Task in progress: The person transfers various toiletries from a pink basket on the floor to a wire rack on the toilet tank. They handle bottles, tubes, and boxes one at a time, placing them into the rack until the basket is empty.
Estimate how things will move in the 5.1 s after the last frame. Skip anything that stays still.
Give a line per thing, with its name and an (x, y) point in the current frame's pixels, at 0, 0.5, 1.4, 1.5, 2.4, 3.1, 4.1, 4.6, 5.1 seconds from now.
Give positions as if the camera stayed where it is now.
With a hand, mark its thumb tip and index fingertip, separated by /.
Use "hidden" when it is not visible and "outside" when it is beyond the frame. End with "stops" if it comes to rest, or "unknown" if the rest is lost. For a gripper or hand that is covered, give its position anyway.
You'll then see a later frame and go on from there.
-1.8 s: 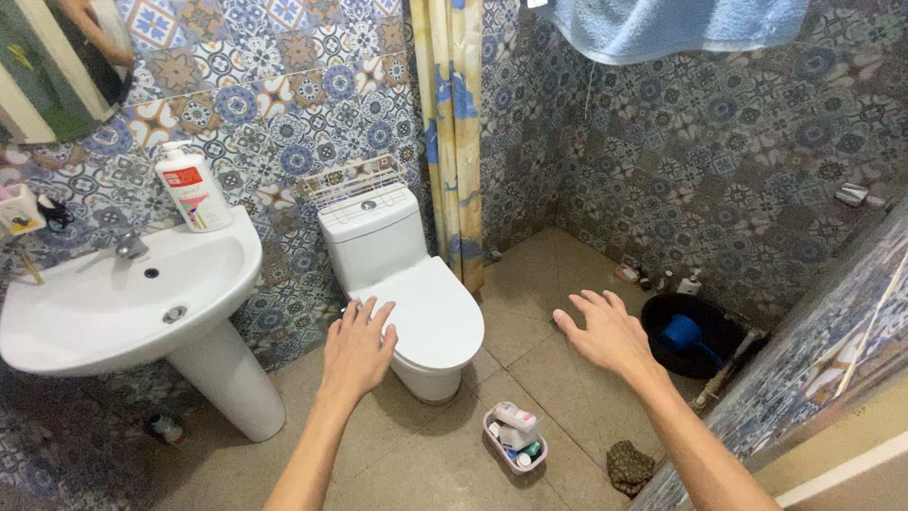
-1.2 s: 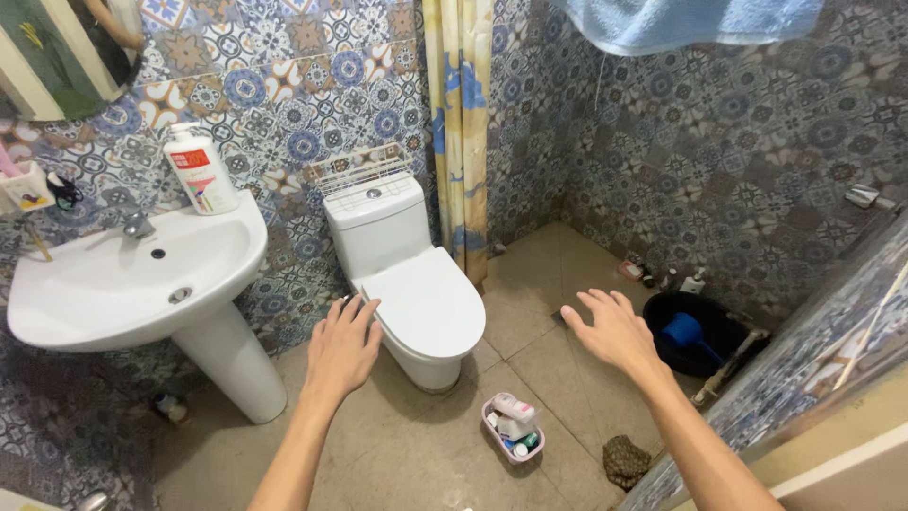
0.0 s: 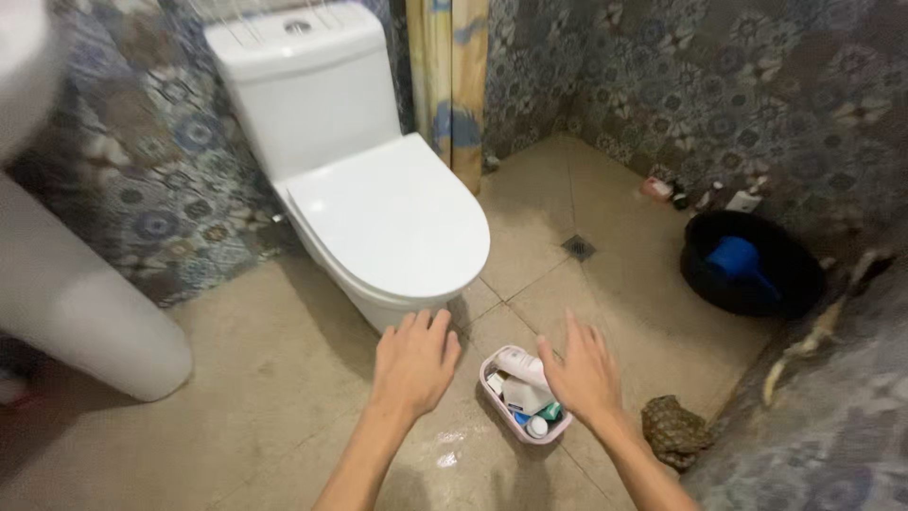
pink plastic basket: (525, 399) (525, 399) (444, 427) (412, 433) (221, 466) (180, 449) stops
pink and white cotton pad pack: (522, 368) (522, 368) (435, 380) (403, 385) (202, 423) (172, 433) (165, 424) (64, 388) outside
white box with blue label: (525, 396) (525, 396) (440, 414) (408, 420) (225, 447) (199, 440) stops
small white bottle with blue cap: (521, 419) (521, 419) (439, 439) (409, 446) (238, 463) (212, 454) stops
left hand: (454, 335)/(443, 321) (474, 382)/(470, 356) (415, 410)/(401, 389) (382, 422)/(368, 403) (211, 469)/(182, 471) (169, 461)/(138, 449) (183, 435)/(145, 401) (113, 401)/(51, 371) outside
right hand: (541, 343)/(573, 311) (557, 403)/(593, 392) (474, 424)/(482, 405) (447, 426)/(451, 409) (275, 419)/(278, 390) (252, 375)/(265, 347) (204, 395)/(198, 377) (87, 363)/(75, 342) outside

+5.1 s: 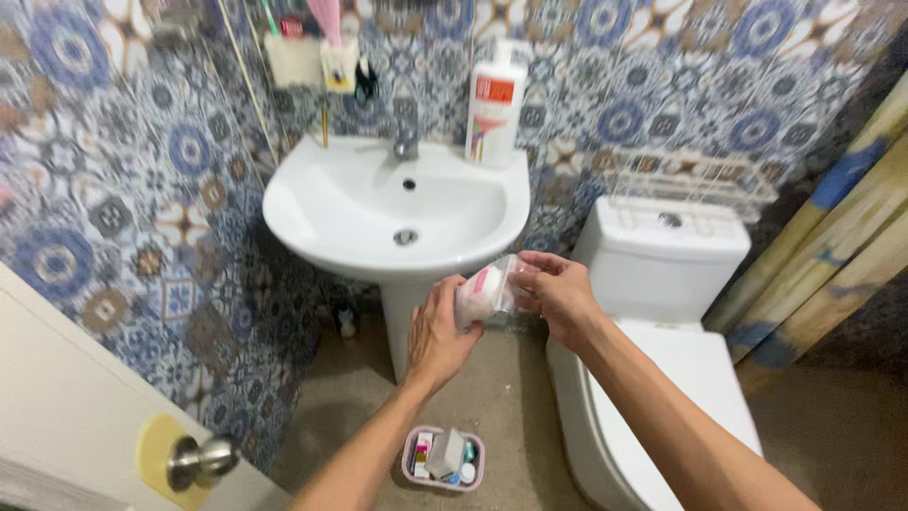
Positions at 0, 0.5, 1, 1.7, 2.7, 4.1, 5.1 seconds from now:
pink and white cotton pad pack: (485, 290) (533, 133) (610, 124) (628, 70) (628, 170) (612, 194) (627, 151)
left hand: (478, 324)/(463, 281) (532, 175)/(507, 127) (587, 115)/(594, 112) (644, 84)/(597, 89) (613, 192)/(599, 185) (600, 213)/(588, 205) (576, 188)/(571, 189)
right hand: (517, 275)/(521, 259) (612, 130)/(604, 128) (599, 128)/(585, 134) (622, 116)/(654, 66) (624, 175)/(651, 146) (609, 215)/(630, 184) (617, 169)/(634, 141)

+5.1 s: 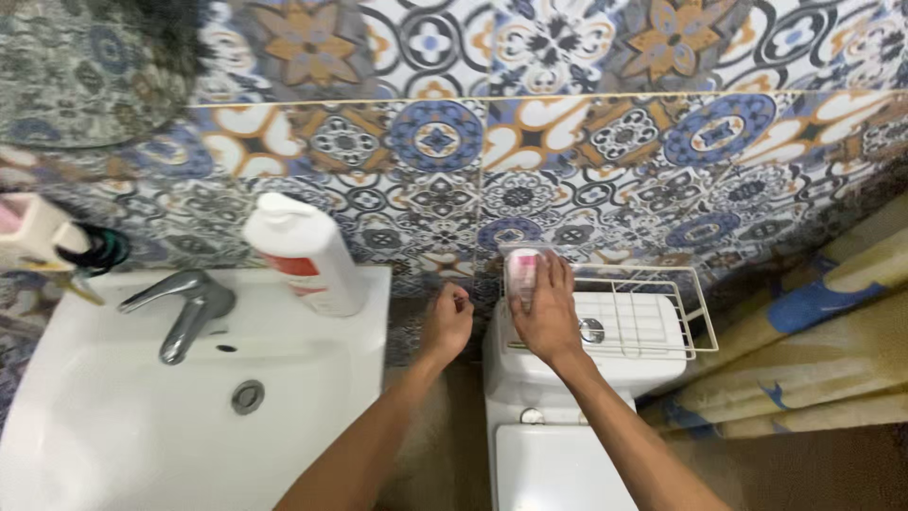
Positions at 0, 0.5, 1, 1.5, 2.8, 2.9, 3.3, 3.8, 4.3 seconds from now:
pink and white cotton pad pack: (524, 280) (520, 319) stops
left hand: (467, 301)/(464, 299) (333, 317)/(333, 307) (82, 503)/(89, 481) outside outside outside outside outside outside
right hand: (512, 298)/(540, 253) (416, 345)/(421, 306) outside/(281, 457) outside outside outside outside outside outside

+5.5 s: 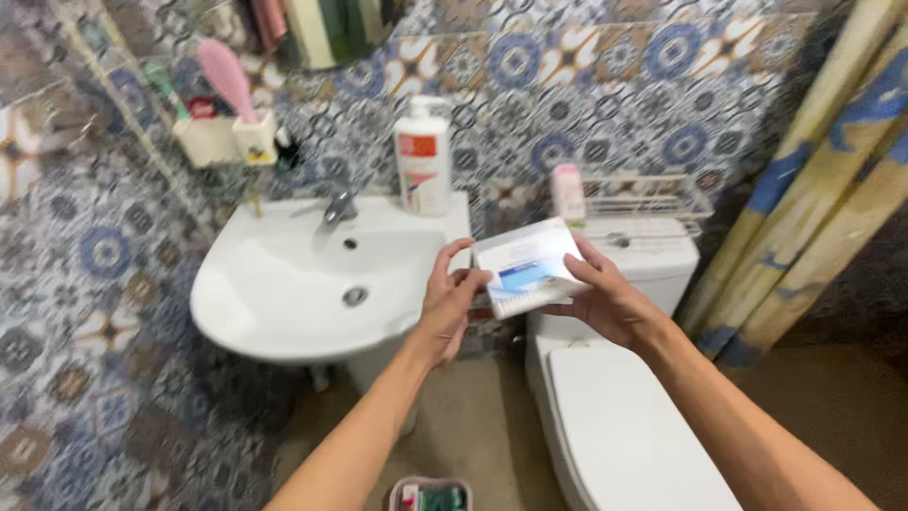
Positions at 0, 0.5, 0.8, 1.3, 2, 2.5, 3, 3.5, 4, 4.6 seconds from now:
white box with blue label: (528, 267) (578, 155) (582, 150) (607, 167) (602, 227) (594, 210) (603, 198) stops
left hand: (485, 276)/(470, 244) (552, 183)/(534, 180) (573, 173)/(554, 176) (576, 175)/(580, 186) (592, 217)/(593, 217) (569, 212)/(577, 204) (509, 210)/(514, 205) (431, 261)/(439, 256) (403, 299)/(408, 296) (385, 379)/(393, 381)
right hand: (568, 264)/(551, 240) (616, 147)/(604, 146) (585, 155)/(594, 143) (616, 166)/(621, 163) (610, 213)/(611, 231) (610, 191)/(633, 191) (561, 198)/(576, 199) (496, 262)/(516, 255) (466, 317)/(477, 310) (486, 399)/(490, 392)

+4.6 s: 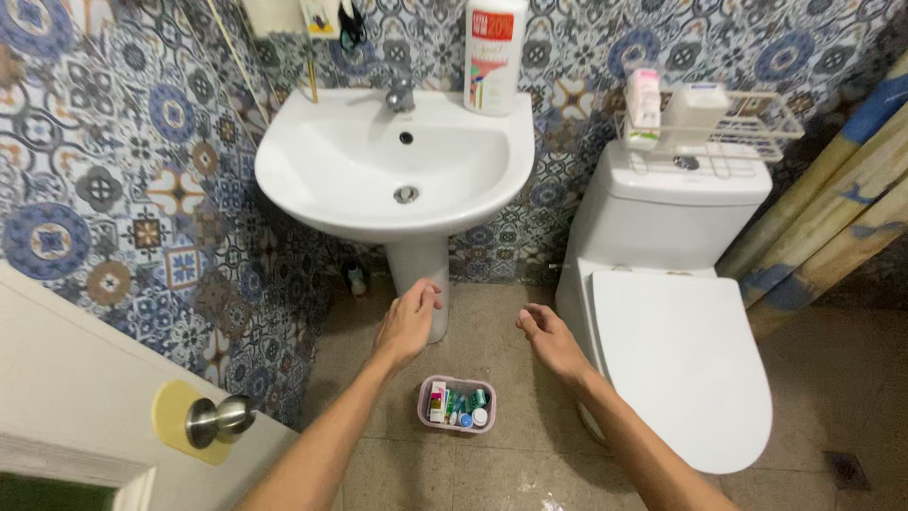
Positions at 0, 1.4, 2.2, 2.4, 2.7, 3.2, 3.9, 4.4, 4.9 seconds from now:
small white bottle with blue cap: (465, 420) (465, 420) (465, 420) (460, 418) (460, 419) (460, 420) (469, 385) (508, 269) (605, 149)
left hand: (429, 287)/(436, 291) (437, 389)/(439, 381) (438, 391)/(445, 384) (440, 392)/(446, 386) (446, 395)/(452, 387) (471, 413)/(463, 390) (481, 386)/(470, 361) (513, 294)/(504, 259) (587, 216)/(568, 157)
right hand: (524, 314)/(527, 309) (470, 393)/(476, 380) (460, 411)/(462, 394) (463, 408)/(462, 391) (465, 407)/(464, 390) (469, 393)/(469, 375) (482, 354)/(484, 334) (525, 256)/(528, 244) (597, 199)/(593, 139)

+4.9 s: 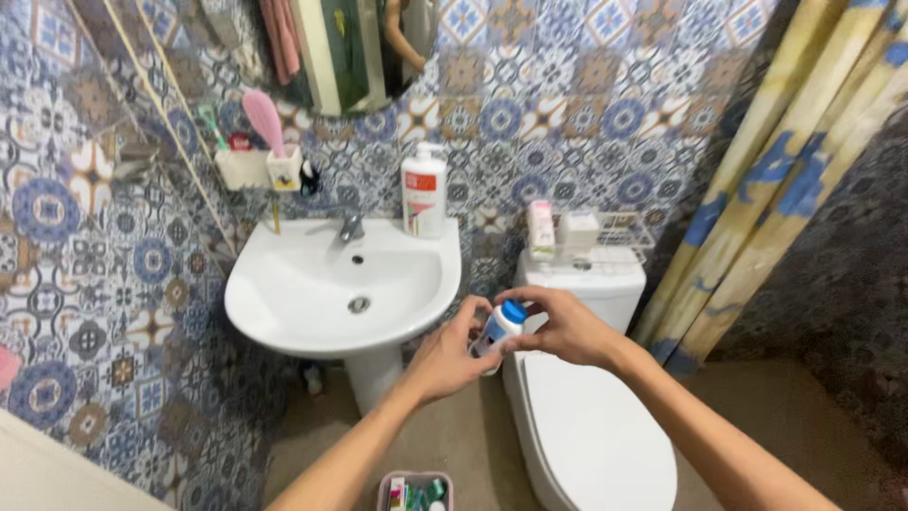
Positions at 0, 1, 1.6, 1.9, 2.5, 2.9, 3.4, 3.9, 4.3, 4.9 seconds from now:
small white bottle with blue cap: (501, 328) (534, 204) (590, 209) (596, 234) (594, 266) (587, 266) (594, 261) (592, 238) stops
left hand: (502, 355)/(486, 310) (512, 220)/(527, 217) (556, 240)/(562, 245) (555, 270)/(558, 267) (560, 267)/(564, 265) (574, 242)/(578, 241) (573, 235)/(577, 235) (541, 217)/(546, 220) (488, 243)/(494, 242) (408, 307)/(415, 298)
right hand: (506, 345)/(500, 299) (532, 195)/(537, 182) (582, 213)/(587, 191) (587, 234)/(597, 217) (589, 272)/(607, 253) (587, 274)/(603, 253) (604, 251)/(610, 245) (592, 233)/(591, 227) (542, 274)/(542, 266) (505, 342)/(504, 332)

